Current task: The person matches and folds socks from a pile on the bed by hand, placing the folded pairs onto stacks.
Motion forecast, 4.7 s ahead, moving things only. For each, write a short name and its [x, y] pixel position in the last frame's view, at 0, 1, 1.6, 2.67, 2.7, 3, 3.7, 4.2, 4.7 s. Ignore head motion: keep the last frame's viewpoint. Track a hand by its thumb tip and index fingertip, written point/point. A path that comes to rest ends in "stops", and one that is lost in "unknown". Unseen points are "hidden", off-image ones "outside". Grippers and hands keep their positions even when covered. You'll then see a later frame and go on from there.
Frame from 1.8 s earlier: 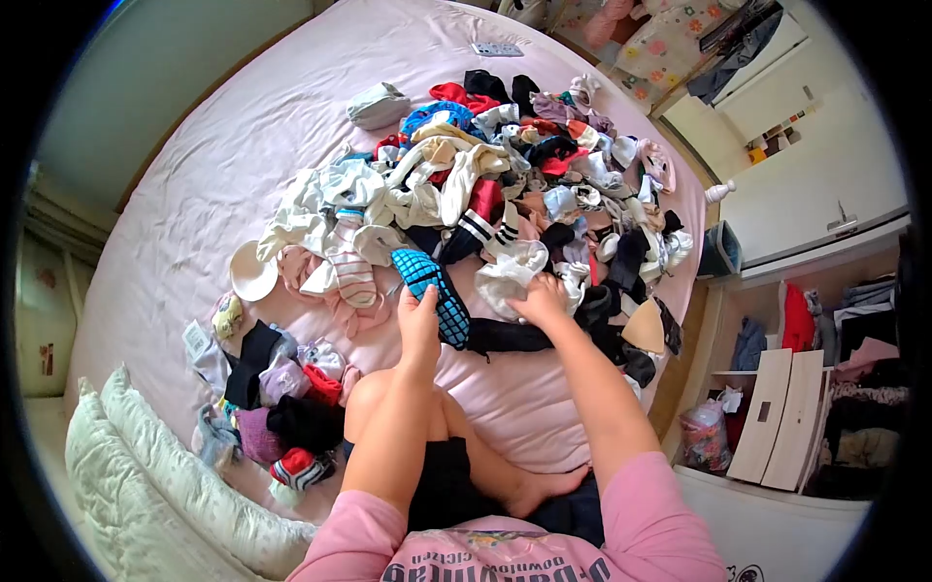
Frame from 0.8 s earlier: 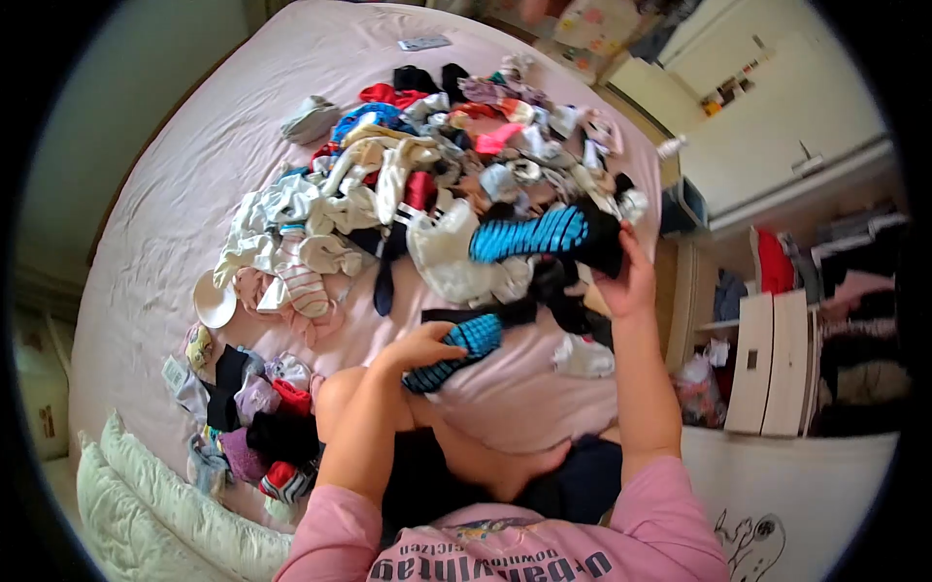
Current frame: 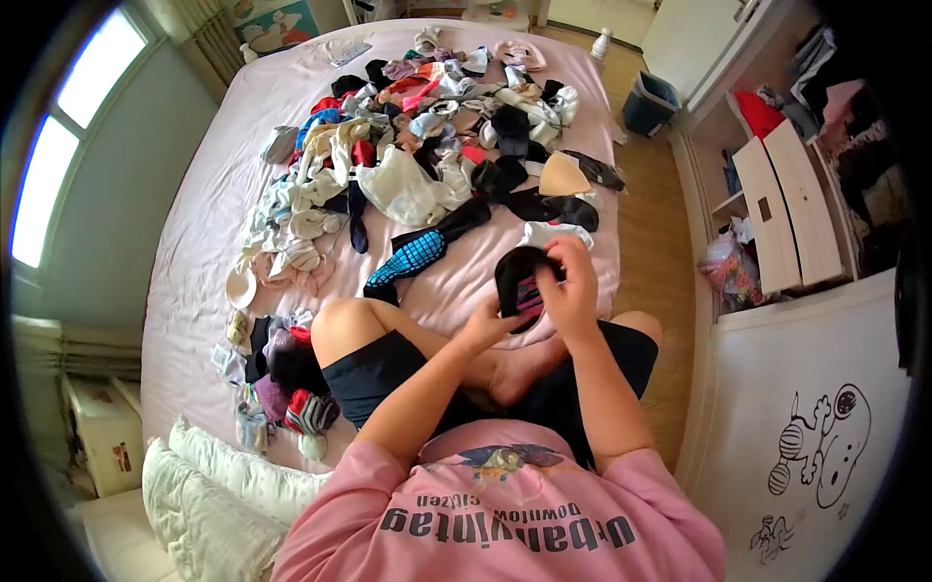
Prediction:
black grip sock with pink Chinese characters: [406, 262] [406, 262] [450, 278] [449, 343] [448, 343] [463, 337] [456, 336] [519, 340] [522, 343]
black grip sock with pink and blue letters: [524, 284] [500, 292] [512, 294] stops
left hand: [527, 319]/[525, 295] [443, 278]/[431, 268] [437, 272]/[452, 251] [405, 346]/[433, 318] [407, 346]/[432, 320] [396, 326]/[414, 312] [398, 330]/[428, 303] [469, 356]/[475, 336] [432, 321]/[444, 326]
right hand: [544, 265]/[552, 256] [552, 280]/[559, 282] [530, 300]/[517, 290] [501, 350]/[503, 346] [504, 349]/[508, 347] [556, 337]/[552, 330] [522, 335]/[510, 332] [589, 302]/[595, 279] [600, 307]/[609, 289]

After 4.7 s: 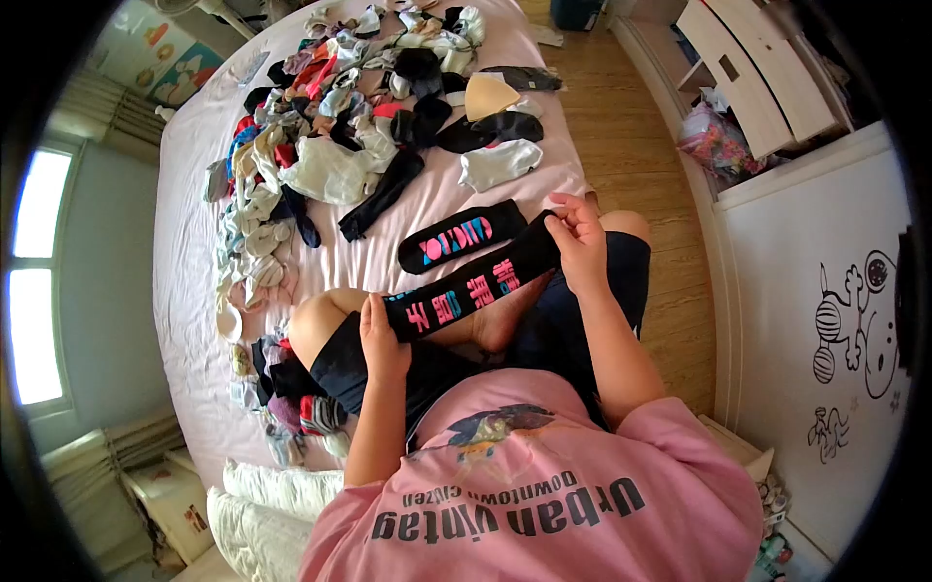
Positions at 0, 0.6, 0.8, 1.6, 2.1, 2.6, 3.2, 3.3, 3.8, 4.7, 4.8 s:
black grip sock with pink Chinese characters: [473, 287] [477, 283] [473, 279] [467, 237] [458, 239] [459, 241] [464, 237] [462, 231] [403, 228] [397, 232] [387, 226]
black grip sock with pink and blue letters: [462, 237] [462, 237] [462, 237] [462, 237] [462, 237] [455, 232] [453, 229] [452, 226] [386, 240] [373, 264] [364, 261]
left hand: [373, 296]/[388, 295] [396, 302]/[412, 292] [402, 289]/[404, 281] [414, 254]/[402, 250] [422, 259]/[401, 251] [421, 267]/[408, 251] [411, 241]/[415, 242] [405, 238]/[412, 237] [359, 213]/[363, 212] [351, 223]/[358, 211] [352, 220]/[358, 210]
right hand: [548, 221]/[552, 197] [560, 256]/[566, 200] [552, 253]/[558, 205] [520, 212]/[523, 194] [430, 234]/[425, 229] [423, 222]/[427, 221] [509, 224]/[512, 214] [510, 220]/[509, 220] [498, 203]/[497, 194] [494, 302]/[518, 292] [490, 306]/[511, 292]

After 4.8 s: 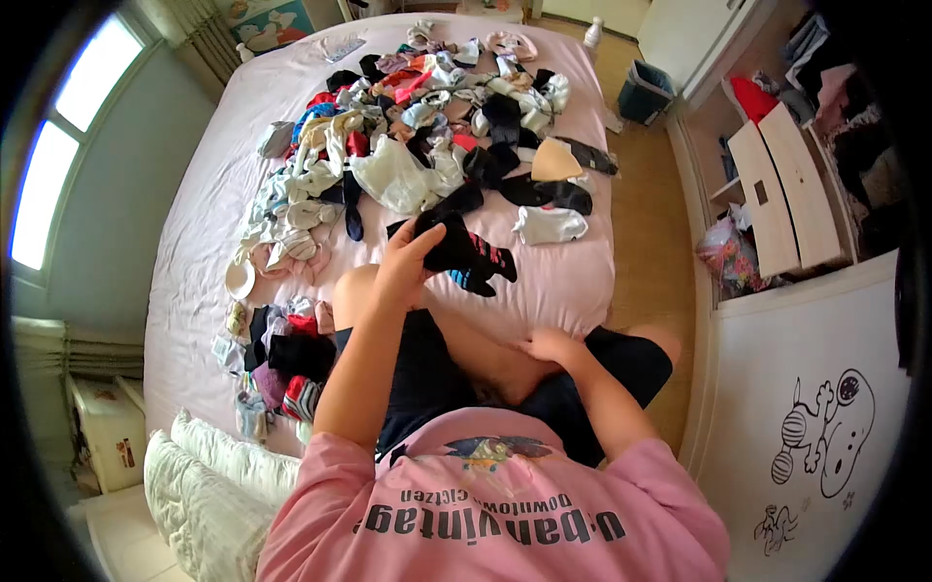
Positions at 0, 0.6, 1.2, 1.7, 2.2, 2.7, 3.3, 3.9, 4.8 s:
black grip sock with pink Chinese characters: [463, 244] [466, 176] [464, 156] [456, 149] [463, 172] [487, 185] [471, 186] [486, 200] [471, 174]
black grip sock with pink and blue letters: [459, 265] [463, 176] [464, 163] [456, 158] [458, 177] [486, 184] [470, 188] [485, 199] [470, 168]
left hand: [440, 227]/[443, 221] [433, 157]/[420, 127] [430, 118]/[452, 109] [451, 129]/[449, 110] [462, 153]/[452, 119] [452, 143]/[484, 157] [463, 170]/[465, 149] [455, 170]/[472, 167] [425, 159]/[429, 142]
right hand: [510, 346]/[527, 339] [470, 134]/[454, 130] [495, 125]/[467, 113] [501, 131]/[475, 109] [481, 153]/[471, 121] [492, 131]/[485, 107] [486, 152]/[486, 106] [492, 189]/[468, 153] [513, 190]/[497, 163]

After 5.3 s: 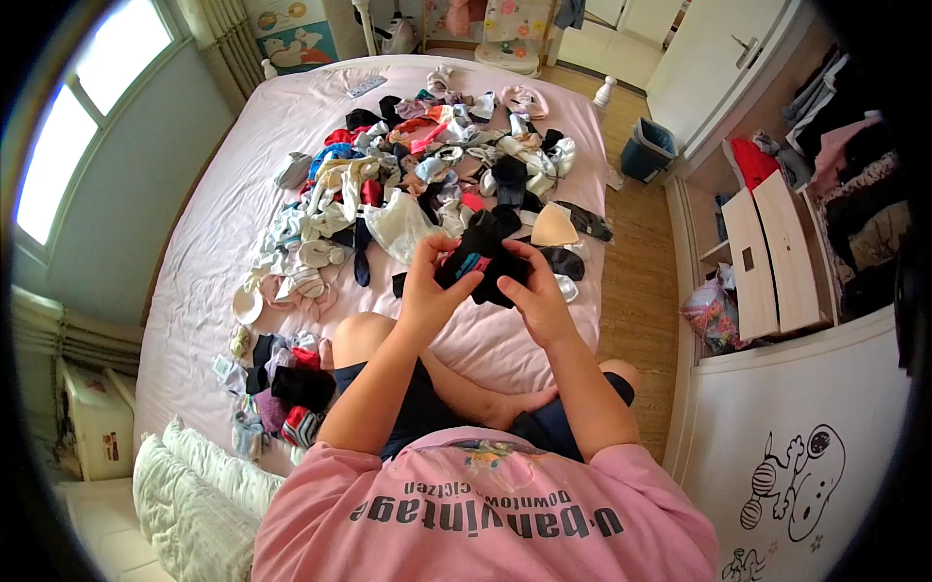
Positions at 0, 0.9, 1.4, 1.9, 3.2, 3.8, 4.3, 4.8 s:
black grip sock with pink Chinese characters: [482, 266] [485, 274] [485, 277] [497, 322] [494, 310] [481, 297] [474, 313] [472, 308]
black grip sock with pink and blue letters: [482, 266] [485, 274] [485, 277] [497, 322] [494, 310] [481, 297] [474, 313] [472, 308]
left hand: [477, 275]/[453, 245] [487, 291]/[472, 264] [460, 277]/[467, 258] [483, 311]/[499, 318] [482, 319]/[486, 304] [461, 308]/[466, 292] [462, 316]/[462, 294] [476, 326]/[470, 292]
right hand: [501, 279]/[508, 244] [486, 295]/[494, 282] [513, 280]/[513, 276] [512, 259]/[511, 262] [505, 282]/[498, 279] [521, 278]/[509, 268] [514, 287]/[506, 282] [482, 320]/[481, 310]

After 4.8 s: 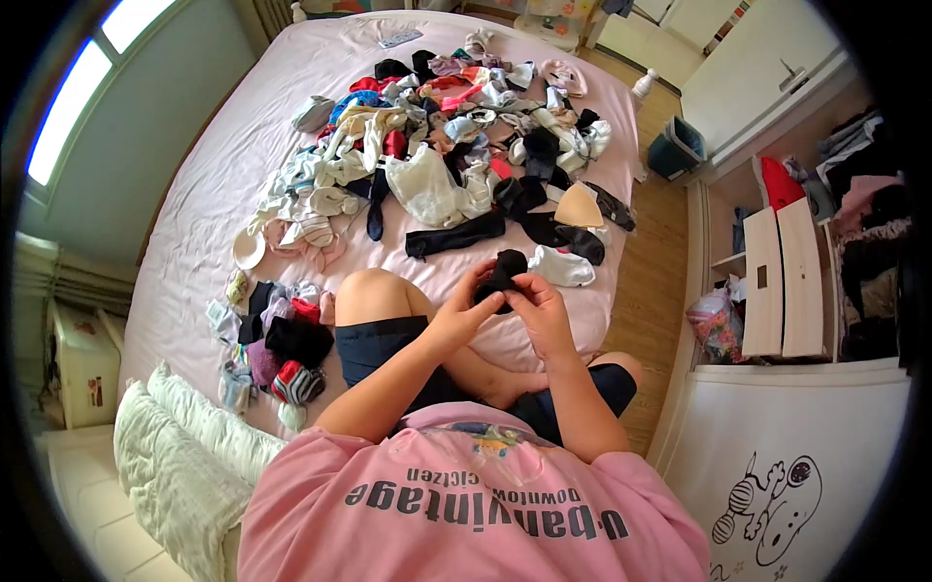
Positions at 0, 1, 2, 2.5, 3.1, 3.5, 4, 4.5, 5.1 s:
black grip sock with pink Chinese characters: [502, 279] [443, 311] [264, 394] [271, 404] [264, 402] stops
black grip sock with pink and blue letters: [502, 279] [443, 311] [264, 394] [271, 404] [264, 402] stops
white crew sock: hidden hidden hidden hidden [299, 170] [299, 170] [299, 170] [299, 170] [327, 199]
left hand: [501, 298]/[498, 262] [439, 354]/[426, 304] [253, 407]/[260, 406] [268, 412]/[271, 420] [270, 407]/[264, 406] [259, 403]/[241, 400] [346, 293]/[351, 301] [360, 285]/[355, 298] [354, 286]/[345, 300]
right hand: [508, 294]/[509, 283] [454, 306]/[459, 274] [410, 308]/[407, 303] [408, 308]/[405, 304] [431, 308]/[430, 303] [442, 302]/[438, 296] [392, 308]/[395, 283] [327, 218]/[327, 207] [338, 217]/[341, 212]

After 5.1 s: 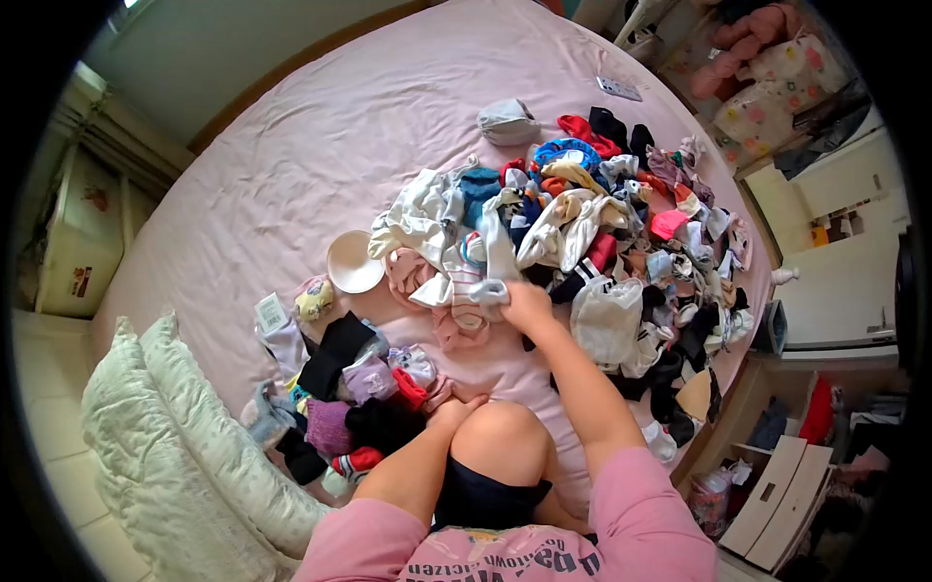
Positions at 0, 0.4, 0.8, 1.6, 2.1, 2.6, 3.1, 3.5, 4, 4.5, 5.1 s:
white crew sock: [495, 265] [518, 326] stops
navy sock with orange and grey cuff: hidden [536, 217] [536, 217] [593, 322] [648, 431] [669, 499] [622, 463] stops
long plain black sock: [597, 384] [597, 384] [597, 384] [597, 384] [597, 384] [597, 384] [597, 384] [597, 384] [605, 384] [599, 389] [591, 418]
left hand: [484, 395]/[457, 394] [488, 399]/[456, 396] [484, 399]/[453, 396] [480, 401]/[449, 391] [488, 395]/[462, 385] [482, 391]/[459, 382] [476, 391]/[455, 383] [471, 399]/[451, 391] stops
right hand: [503, 302]/[504, 293] [531, 295]/[532, 284] [529, 259]/[531, 237] [607, 299]/[595, 283] [632, 401]/[617, 372] [651, 464]/[653, 446] [632, 460]/[629, 454] [641, 449]/[650, 445] [564, 394]/[566, 370] [658, 400]/[648, 381] [622, 449]/[626, 449]

